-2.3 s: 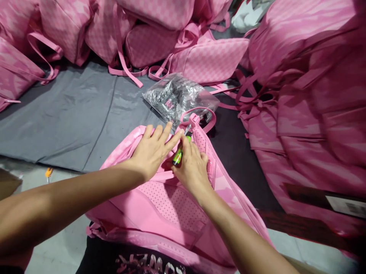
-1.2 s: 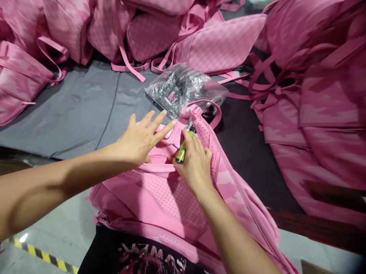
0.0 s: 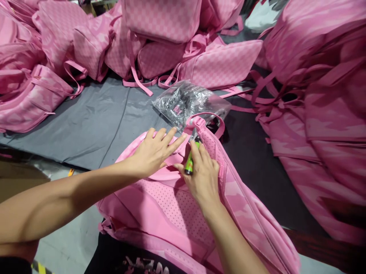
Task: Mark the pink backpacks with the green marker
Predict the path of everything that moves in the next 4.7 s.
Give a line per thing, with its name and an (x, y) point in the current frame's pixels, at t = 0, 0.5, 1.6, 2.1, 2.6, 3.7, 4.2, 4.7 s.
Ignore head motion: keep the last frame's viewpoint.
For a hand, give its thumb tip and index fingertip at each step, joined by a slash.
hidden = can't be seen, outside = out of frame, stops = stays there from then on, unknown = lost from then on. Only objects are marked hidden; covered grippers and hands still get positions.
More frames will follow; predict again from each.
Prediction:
green marker: (192, 158) (186, 171) (180, 178) (174, 177) (166, 172) (162, 170) (163, 170) (158, 168)
pink camouflage backpack: (186, 207) (183, 206) (177, 207) (181, 210) (183, 212) (184, 204) stops
left hand: (168, 161)/(186, 135) (168, 155)/(181, 133) (168, 153)/(180, 133) (146, 162)/(158, 125) (149, 160)/(166, 125) (143, 150)/(164, 125) (143, 149)/(164, 125) (143, 149)/(160, 124)
right hand: (181, 162)/(190, 143) (176, 170)/(171, 169) (174, 175)/(171, 168) (165, 175)/(162, 166) (158, 172)/(155, 162) (153, 170)/(150, 160) (154, 167)/(150, 158) (152, 167)/(147, 160)

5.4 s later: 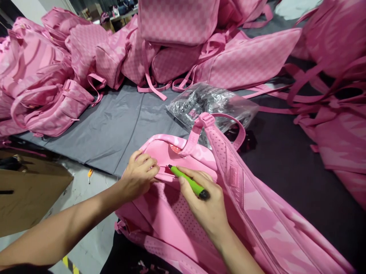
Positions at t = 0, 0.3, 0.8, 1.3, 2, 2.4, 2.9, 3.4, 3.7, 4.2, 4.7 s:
green marker: (189, 182) (174, 175) outside (263, 133) (272, 130) (355, 128) outside (222, 204) (193, 168) (172, 188) (152, 169)
pink camouflage backpack: (200, 215) (199, 214) (195, 220) (195, 208) (193, 212) (187, 234) outside (168, 255) (181, 234) (175, 230) (175, 229)
black card with pink logo: hidden hidden hidden hidden (248, 129) (268, 119) (161, 232) (180, 176) (171, 168) (165, 181) hidden
left hand: (155, 174)/(159, 170) (155, 174)/(158, 170) (158, 178)/(159, 171) (159, 175)/(161, 167) (160, 175)/(161, 165) (158, 172)/(157, 157) (147, 219)/(156, 234) (152, 190)/(132, 163) (148, 178)/(134, 159) (143, 188)/(129, 171) (141, 181)/(133, 162)
right hand: (181, 178)/(176, 168) (169, 171)/(164, 166) (352, 156)/(330, 144) (246, 137)/(252, 135) (255, 129)/(259, 132) (299, 126)/(289, 125) (210, 249)/(173, 233) (214, 196)/(185, 185) (188, 172)/(174, 167) (177, 187)/(176, 190) (145, 172)/(144, 176)

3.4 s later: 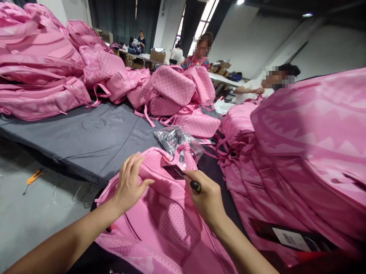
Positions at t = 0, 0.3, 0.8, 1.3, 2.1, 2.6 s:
green marker: (194, 185) (176, 173) (159, 186) (150, 169) (152, 169) (150, 176)
pink camouflage backpack: (163, 217) (165, 213) (161, 211) (162, 210) (154, 206) (156, 205)
black card with pink logo: (174, 172) (162, 171) (154, 181) hidden hidden hidden
left hand: (154, 181)/(145, 160) (144, 176)/(139, 159) (141, 182)/(136, 167) (141, 177)/(136, 162) (139, 176)/(137, 161) (134, 174)/(136, 161)
right hand: (190, 183)/(178, 176) (173, 175)/(164, 171) (163, 185)/(161, 188) (144, 171)/(143, 173) (145, 172)/(143, 172) (151, 174)/(150, 176)

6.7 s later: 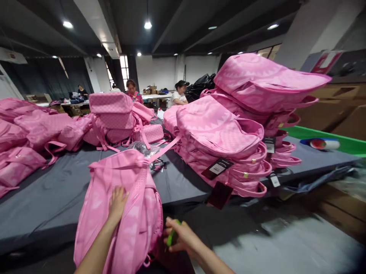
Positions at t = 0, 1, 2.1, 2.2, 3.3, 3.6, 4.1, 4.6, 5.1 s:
green marker: (172, 234) (175, 190) (142, 195) (146, 192) (153, 192) (148, 203) (150, 204) (162, 187) (166, 184)
pink camouflage backpack: (120, 209) (129, 197) (119, 198) (120, 198) (118, 201) (125, 199) (122, 196) (134, 190) (131, 189)
left hand: (128, 190)/(127, 183) (141, 208)/(137, 203) unknown
right hand: (172, 215)/(165, 225) (165, 188)/(168, 181) (144, 202)/(136, 190) (145, 198)/(138, 185) (148, 200)/(146, 186) (147, 205)/(141, 199) (151, 207)/(144, 201) (158, 192)/(155, 183) (156, 181)/(158, 183)

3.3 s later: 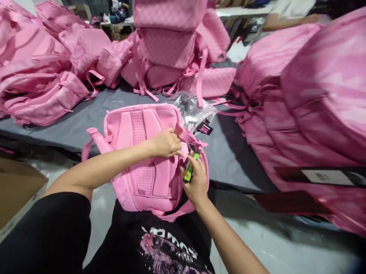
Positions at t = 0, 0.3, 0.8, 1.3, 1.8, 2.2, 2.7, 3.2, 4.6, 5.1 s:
green marker: (192, 167) (179, 172) (181, 174) (204, 164) (214, 165) (208, 164) (211, 167) (210, 169) (212, 178) outside
pink camouflage backpack: (148, 160) (154, 159) (152, 155) (167, 154) (164, 153) (162, 151) (162, 150) (161, 150) (161, 156) (177, 160)
left hand: (183, 158)/(172, 151) (176, 151)/(167, 143) (172, 153)/(165, 142) (185, 145)/(181, 134) (185, 159)/(181, 152) (184, 158)/(181, 153) (186, 159)/(181, 157) (186, 158)/(180, 159) (182, 160)/(174, 154) (190, 148)/(171, 139)
right hand: (181, 171)/(185, 158) (177, 173)/(172, 165) (180, 175)/(175, 168) (195, 167)/(197, 157) (201, 156)/(200, 158) (195, 155)/(195, 159) (196, 158)/(195, 162) (194, 161)/(195, 164) (196, 171)/(196, 168) (305, 150)/(300, 114)

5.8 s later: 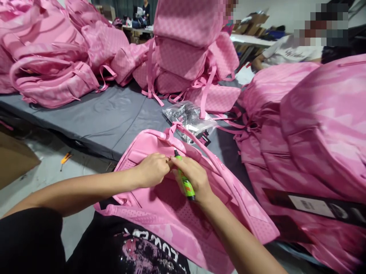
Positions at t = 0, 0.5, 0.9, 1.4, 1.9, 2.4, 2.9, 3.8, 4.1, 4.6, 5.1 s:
green marker: (185, 178) (179, 165) (180, 171) (182, 169) (182, 169) (184, 161) (171, 152) (176, 155) (178, 158) (176, 162) (177, 163)
pink camouflage backpack: (186, 196) (180, 187) (182, 184) (180, 180) (178, 179) (174, 183) (171, 181) (173, 178) (174, 176) (172, 175) (170, 175)
left hand: (167, 166)/(168, 168) (165, 147)/(172, 125) (166, 156)/(178, 127) (166, 155)/(182, 131) (163, 152)/(182, 133) (167, 150)/(181, 132) (164, 150)/(179, 128) (166, 148)/(176, 128) (165, 147)/(176, 129) (165, 148)/(177, 129) (169, 147)/(183, 128)
right hand: (177, 170)/(173, 159) (170, 164)/(167, 155) (172, 167)/(169, 159) (174, 166)/(171, 158) (175, 167)/(174, 158) (178, 158)/(177, 146) (175, 146)/(174, 134) (171, 155)/(170, 152) (171, 158)/(168, 157) (172, 160)/(168, 157) (172, 161)/(168, 159)

